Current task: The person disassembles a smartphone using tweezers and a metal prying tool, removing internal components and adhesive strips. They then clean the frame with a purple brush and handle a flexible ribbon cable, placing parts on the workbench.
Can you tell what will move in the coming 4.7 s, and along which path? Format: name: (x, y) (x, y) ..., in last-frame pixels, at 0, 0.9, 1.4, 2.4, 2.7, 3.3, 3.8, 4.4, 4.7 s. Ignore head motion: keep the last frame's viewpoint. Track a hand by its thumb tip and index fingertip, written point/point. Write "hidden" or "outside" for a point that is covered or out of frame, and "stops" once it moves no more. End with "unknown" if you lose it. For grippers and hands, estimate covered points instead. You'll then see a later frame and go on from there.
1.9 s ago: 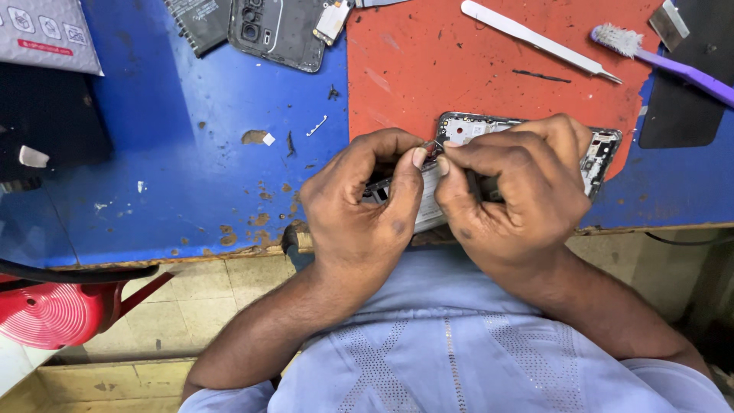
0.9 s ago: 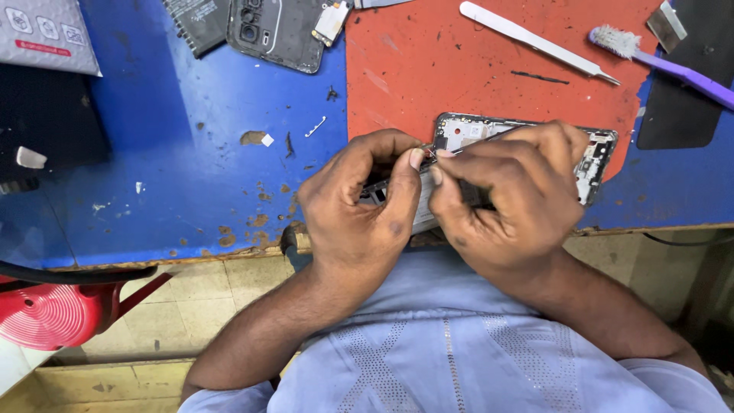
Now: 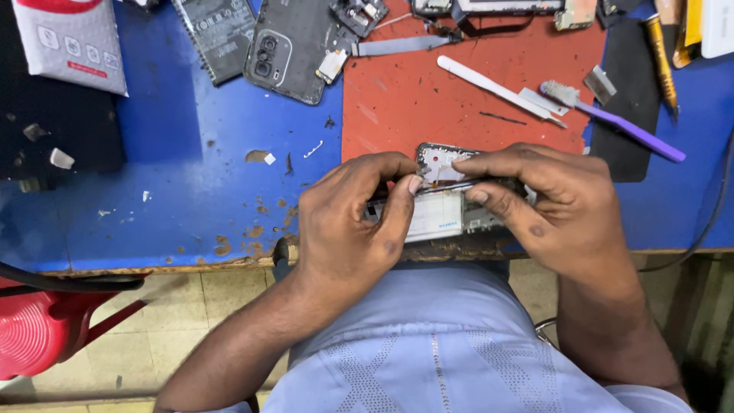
opened phone body with white Samsung battery: (442, 213) (430, 230) (445, 323) (433, 225) (429, 131) (468, 111) (470, 103) (459, 116) (462, 120)
left hand: (410, 181)/(406, 168) (405, 234)/(419, 158) (384, 329)/(415, 295) (400, 221)/(421, 176) (386, 127)/(414, 72) (388, 118)/(430, 72) (402, 117)/(448, 59) (403, 115)/(450, 34) (412, 112)/(436, 24)
right hand: (467, 192)/(465, 165) (462, 214)/(469, 206) (494, 327)/(522, 341) (475, 224)/(477, 195) (521, 117)/(516, 62) (521, 119)/(533, 75) (527, 96)/(549, 68) (514, 106)/(543, 58) (486, 137)/(562, 59)

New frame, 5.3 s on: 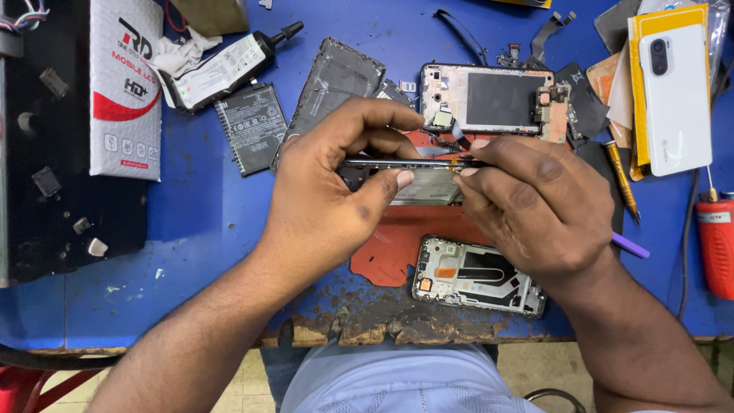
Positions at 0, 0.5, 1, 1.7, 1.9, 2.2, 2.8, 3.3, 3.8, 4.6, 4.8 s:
left hand: (404, 177)/(411, 122) (403, 174)/(413, 122) (402, 177)/(420, 125) (400, 181)/(427, 128) (401, 180)/(426, 126) (400, 183)/(425, 127) (405, 182)/(428, 129) (410, 183)/(429, 137) (410, 185)/(428, 137) (407, 189)/(432, 138) (411, 189)/(429, 145)
right hand: (455, 166)/(481, 168) (451, 177)/(476, 174) (481, 173)/(489, 137) (472, 175)/(465, 156) (470, 178)/(464, 163) (468, 176)/(462, 162) (468, 172)/(464, 162) (464, 169)/(463, 156) (470, 174)/(494, 150) (467, 179)/(497, 158) (465, 179)/(497, 160)

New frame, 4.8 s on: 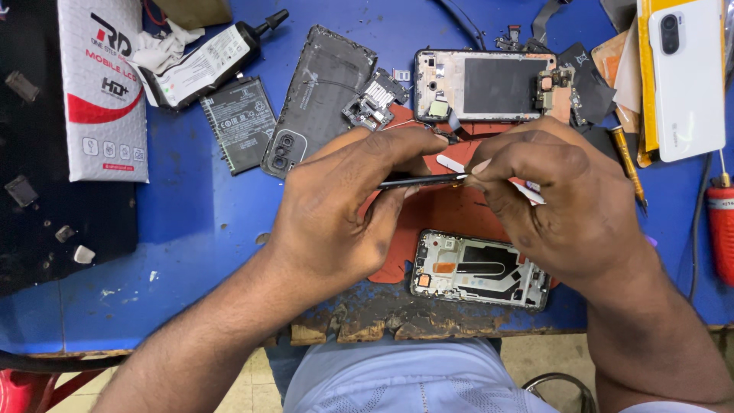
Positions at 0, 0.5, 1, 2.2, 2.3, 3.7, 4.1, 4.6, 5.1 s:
opened phone body with white Samsung battery: (443, 179) (430, 187) (429, 190) (444, 194) (445, 194) (443, 200) stops
left hand: (409, 190)/(428, 144) (400, 177)/(404, 121) (404, 180)/(407, 122) (414, 190)/(428, 140) (414, 191)/(428, 141) (407, 187)/(416, 135) (406, 184)/(414, 136) (406, 185)/(417, 128) (404, 185)/(414, 129)
right hand: (467, 178)/(501, 160) (458, 169)/(489, 148) (464, 154)/(469, 156) (492, 170)/(507, 140) (490, 171)/(507, 142) (493, 190)/(485, 166) (483, 204)/(492, 152) (473, 184)/(478, 156) (479, 185)/(482, 146)

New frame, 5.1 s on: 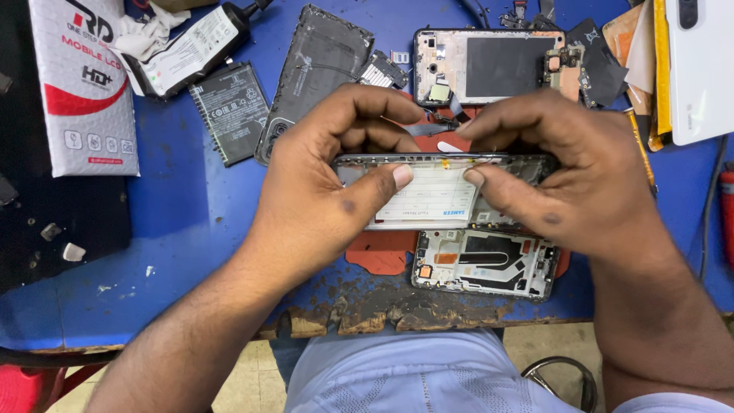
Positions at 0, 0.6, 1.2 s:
opened phone body with white Samsung battery: (443, 192) (453, 207) (450, 197)
left hand: (402, 176)/(411, 117) (428, 200)/(425, 192) (426, 182)/(413, 185)
right hand: (481, 175)/(484, 133) (477, 183)/(485, 125) (481, 160)/(474, 110)

